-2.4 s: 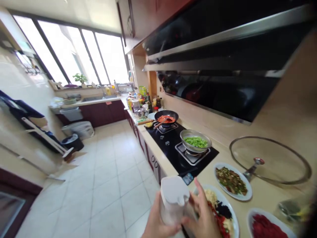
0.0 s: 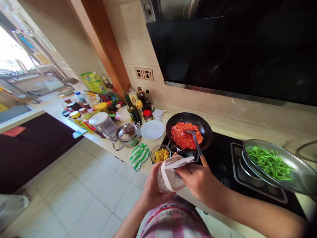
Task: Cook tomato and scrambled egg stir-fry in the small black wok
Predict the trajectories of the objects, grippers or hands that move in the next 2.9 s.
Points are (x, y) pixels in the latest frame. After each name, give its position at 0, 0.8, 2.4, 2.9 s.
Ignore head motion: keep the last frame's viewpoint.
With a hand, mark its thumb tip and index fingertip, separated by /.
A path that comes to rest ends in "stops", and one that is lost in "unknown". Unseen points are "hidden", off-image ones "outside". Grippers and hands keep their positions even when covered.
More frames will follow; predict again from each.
white flip-lid seasoning container: (170, 176) (174, 169) (174, 165) (171, 161)
left hand: (175, 190)/(163, 163) (173, 178)/(168, 159) (173, 173)/(168, 155) (170, 171)/(163, 153)
right hand: (183, 173)/(173, 170) (181, 169)/(180, 171) (179, 163)/(181, 164) (188, 152)/(188, 154)

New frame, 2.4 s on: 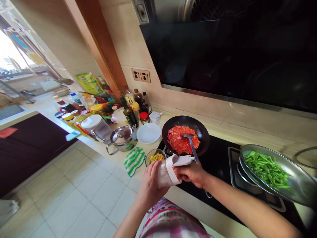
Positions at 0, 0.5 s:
right hand: (173, 171)/(175, 172) (182, 160)/(183, 161)

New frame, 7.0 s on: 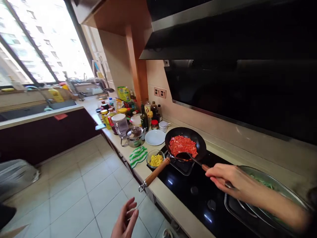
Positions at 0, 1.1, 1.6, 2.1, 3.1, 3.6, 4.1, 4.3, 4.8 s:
metal spatula with wooden handle: (200, 164) (172, 146) (184, 138) (184, 141) (187, 154) (201, 153) (185, 153) (194, 148) (188, 139)
small black wok with wooden handle: (185, 144) (170, 132) (170, 133) (170, 132) (174, 133) stops
left hand: (138, 201)/(136, 194) (148, 182)/(154, 185) (148, 185)/(154, 187) (147, 182)/(154, 186) (148, 185)/(155, 189) (149, 183)/(155, 185) (148, 185)/(155, 182) stops
right hand: (209, 176)/(204, 179) (172, 157)/(170, 156) (186, 143)/(185, 144) (186, 142)/(186, 143) (196, 155)/(197, 158) (202, 155)/(204, 156) (191, 163)/(191, 162) (196, 158)/(195, 155) (188, 146)/(187, 144)

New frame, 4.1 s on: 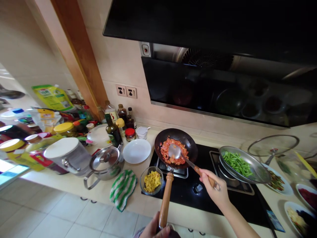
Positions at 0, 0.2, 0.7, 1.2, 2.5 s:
metal spatula with wooden handle: (192, 165) (200, 157) (190, 148) (198, 177) (190, 152)
right hand: (205, 175)/(202, 172) (207, 167)/(204, 164) (193, 156)/(189, 153) (220, 203)/(210, 204) (197, 158)/(194, 156)

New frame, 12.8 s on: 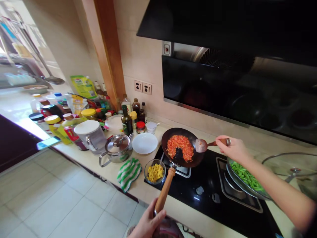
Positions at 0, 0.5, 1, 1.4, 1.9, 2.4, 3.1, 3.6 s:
metal spatula with wooden handle: (212, 143) (192, 145) (198, 176) (206, 144) (189, 150) (190, 167) (191, 151) (203, 160)
left hand: (164, 208)/(160, 198) (166, 210)/(161, 199) (166, 212)/(165, 201) (167, 220)/(166, 202) (166, 218)/(166, 203) stops
right hand: (214, 142)/(212, 142) (195, 155)/(191, 153) (207, 190)/(201, 191) (209, 135)/(207, 138) (193, 156)/(188, 154) (201, 184)/(196, 185) (198, 156)/(195, 155) (213, 162)/(211, 162)

